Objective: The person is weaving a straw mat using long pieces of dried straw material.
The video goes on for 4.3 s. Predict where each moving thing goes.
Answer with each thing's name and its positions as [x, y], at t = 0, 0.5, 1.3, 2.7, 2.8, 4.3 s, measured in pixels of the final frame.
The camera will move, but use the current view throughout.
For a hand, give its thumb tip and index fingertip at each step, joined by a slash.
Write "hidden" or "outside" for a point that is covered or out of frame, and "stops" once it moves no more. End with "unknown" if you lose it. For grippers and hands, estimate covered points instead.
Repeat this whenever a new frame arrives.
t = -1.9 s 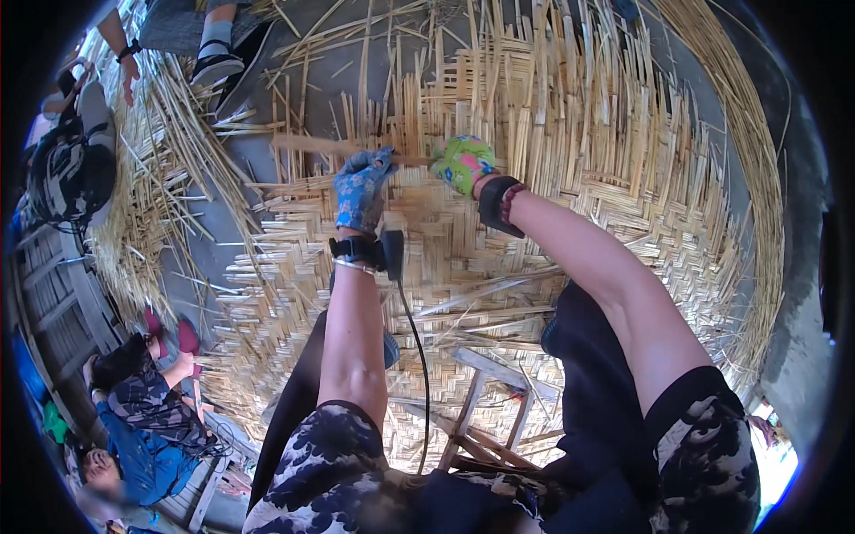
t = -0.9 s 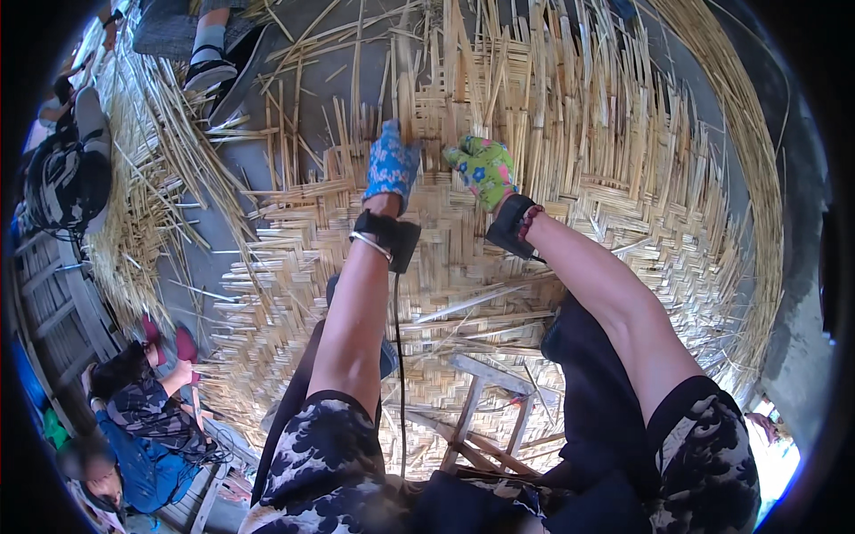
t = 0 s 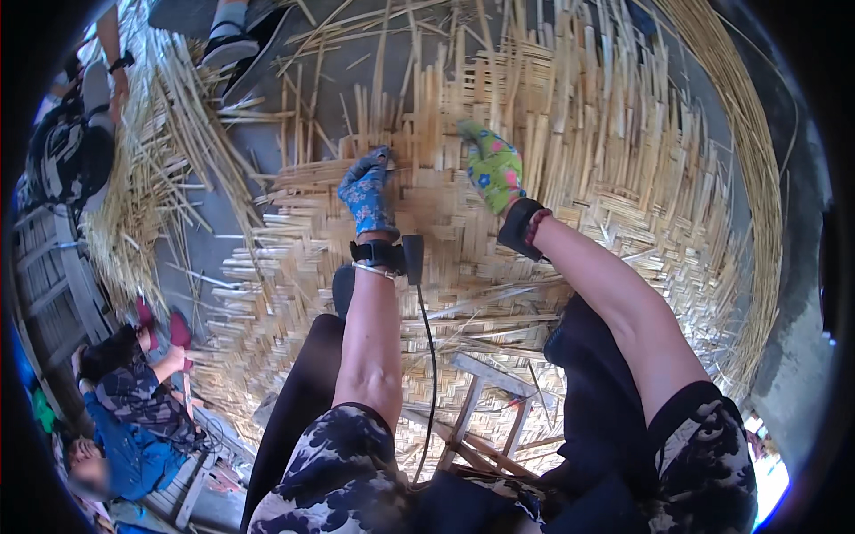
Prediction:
long flat straw strip: [421, 163] [384, 127] [364, 126] hidden hidden hidden
left hand: [379, 161]/[378, 154] [370, 150]/[363, 142] [384, 139]/[388, 130] [442, 166]/[427, 121] [447, 161]/[432, 111] unknown
right hand: [454, 148]/[452, 131] [393, 152]/[402, 147] [406, 151]/[406, 143] [531, 225]/[521, 195] [547, 224]/[536, 193] [574, 427]/[580, 428]

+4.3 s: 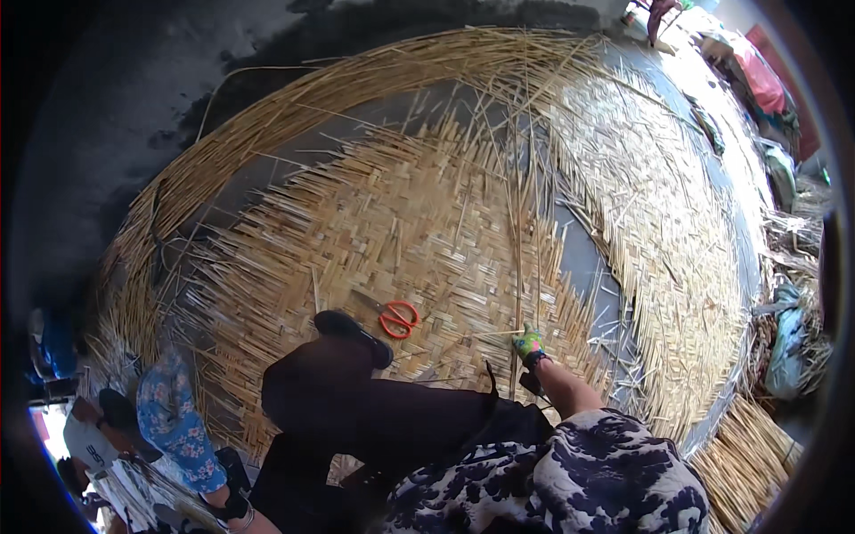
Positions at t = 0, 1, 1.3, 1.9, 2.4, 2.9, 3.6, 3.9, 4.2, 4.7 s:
long flat straw strip: [518, 274] [472, 86] [279, 111] [241, 388] [236, 384] [252, 395] [180, 434] [168, 439] stops
left hand: [171, 380]/[161, 359] [219, 420]/[211, 399] [230, 404]/[216, 375] [222, 455]/[218, 436] [218, 452]/[241, 432] [224, 455]/[236, 436] [171, 441]/[167, 433] [160, 451]/[156, 444] [160, 446]/[159, 441] [162, 452]/[163, 447]
right hand: [510, 337]/[526, 324] [486, 101]/[480, 104] [308, 84]/[294, 85] [252, 293]/[240, 301] [255, 288]/[242, 293] [271, 289]/[258, 301] [186, 429]/[174, 420] [175, 435]/[175, 430] [174, 423]/[173, 423] [175, 421]/[172, 420]

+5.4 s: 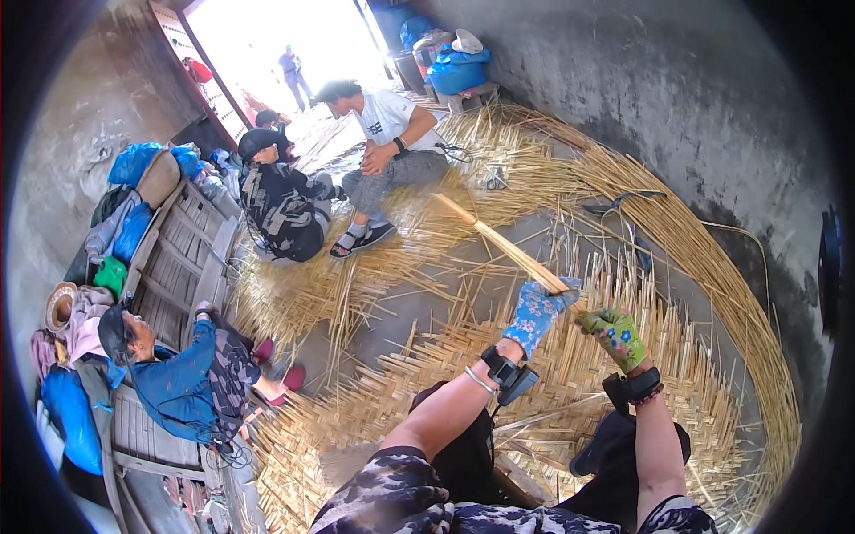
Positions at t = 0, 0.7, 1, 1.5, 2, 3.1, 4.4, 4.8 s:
long flat straw strip: [574, 304] [599, 312] [640, 287] [620, 356] [642, 380] [641, 353] [637, 339] [637, 336]
left hand: [576, 294]/[575, 281] [517, 274]/[516, 263] [546, 270]/[550, 268] [580, 356]/[580, 346] [577, 419]/[583, 415] [590, 310]/[588, 330] [634, 313]/[639, 314] [644, 306]/[648, 305]
right hand: [589, 319]/[584, 321] [634, 320]/[623, 319] [663, 294]/[659, 290] [626, 361]/[626, 364] [648, 388]/[644, 386] [639, 360]/[637, 355] [643, 359]/[644, 348] [645, 356]/[642, 347]

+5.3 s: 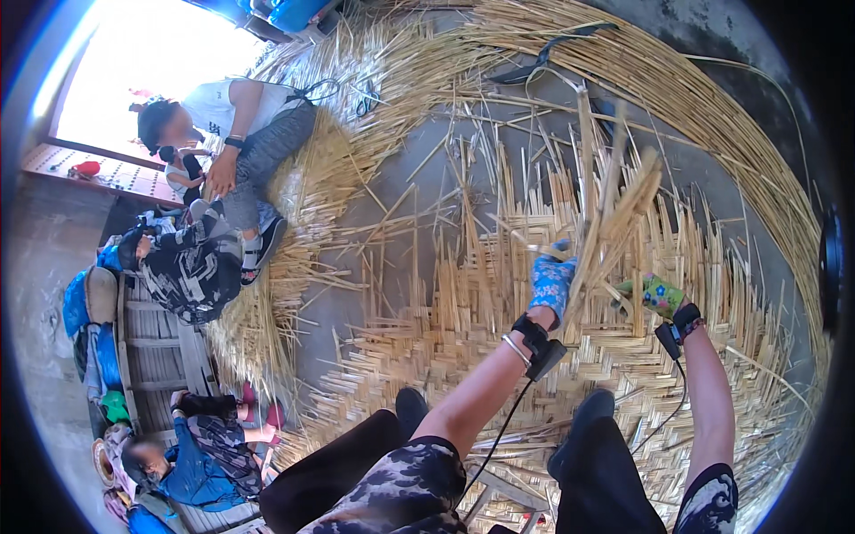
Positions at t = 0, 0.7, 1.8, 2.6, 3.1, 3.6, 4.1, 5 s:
long flat straw strip: [608, 284] [609, 288] [619, 311] [530, 307] [587, 325] [504, 311] [527, 290] [515, 290]
left hand: [589, 260]/[576, 237] [550, 269]/[532, 252] [522, 290]/[520, 282] [509, 303]/[505, 300] [482, 320]/[478, 322] [479, 317]/[480, 311] [509, 302]/[505, 290] [504, 303]/[502, 286]
right hand: [642, 286]/[629, 280] [641, 283]/[634, 274] [665, 318]/[665, 312] [662, 311]/[666, 308] [650, 324]/[657, 317] [514, 317]/[515, 311] [528, 305]/[536, 301] [524, 317]/[517, 308]

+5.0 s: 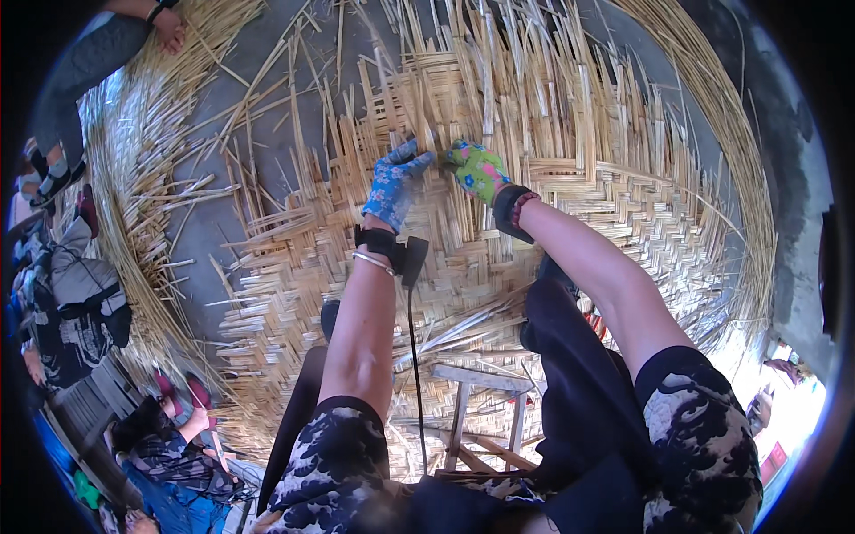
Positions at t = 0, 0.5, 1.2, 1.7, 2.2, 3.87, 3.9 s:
long flat straw strip: [434, 140] [424, 169] [388, 144] [399, 148] [400, 149] [339, 164] [339, 164]
left hand: [427, 156]/[418, 137] [397, 177]/[394, 171] [351, 173]/[348, 164] [364, 177]/[355, 166] [394, 168]/[385, 162] [325, 189]/[322, 181] [329, 188]/[325, 181]
right hand: [452, 172]/[440, 162] [444, 165]/[439, 160] [401, 166]/[413, 163] [404, 167]/[409, 162] [406, 171]/[406, 162] [345, 181]/[351, 177] [344, 181]/[350, 176]

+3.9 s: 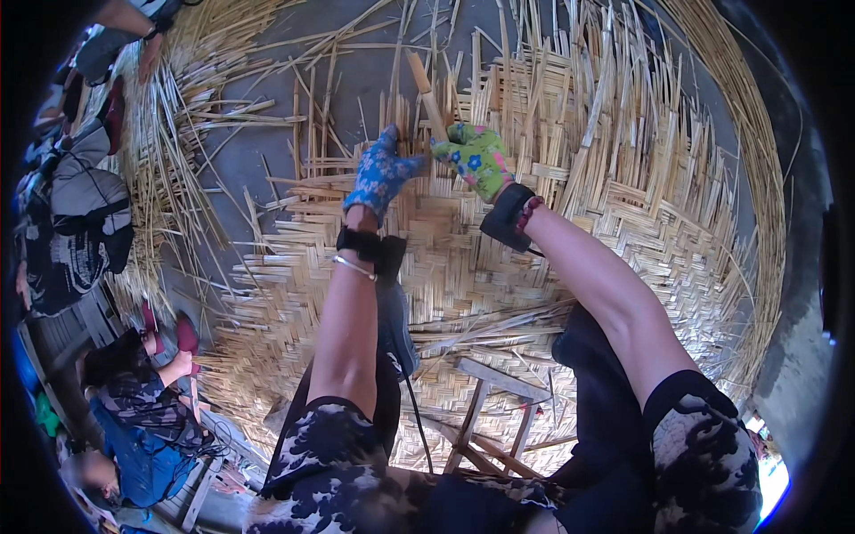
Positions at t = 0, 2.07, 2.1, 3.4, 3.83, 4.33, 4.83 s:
long flat straw strip: [437, 127] [421, 174] [418, 175] [648, 210] [639, 209] [660, 210] [671, 212]
left hand: [413, 149]/[409, 140] [388, 156]/[384, 156] [386, 155]/[382, 156] [602, 220]/[631, 188] [599, 214]/[621, 183] [594, 230]/[616, 186] [651, 210]/[646, 199]
right hand: [437, 145]/[439, 143] [443, 185]/[440, 156] [444, 189]/[440, 157] [671, 240]/[675, 221] [653, 198]/[652, 189] [669, 220]/[670, 212] [619, 368]/[621, 359]

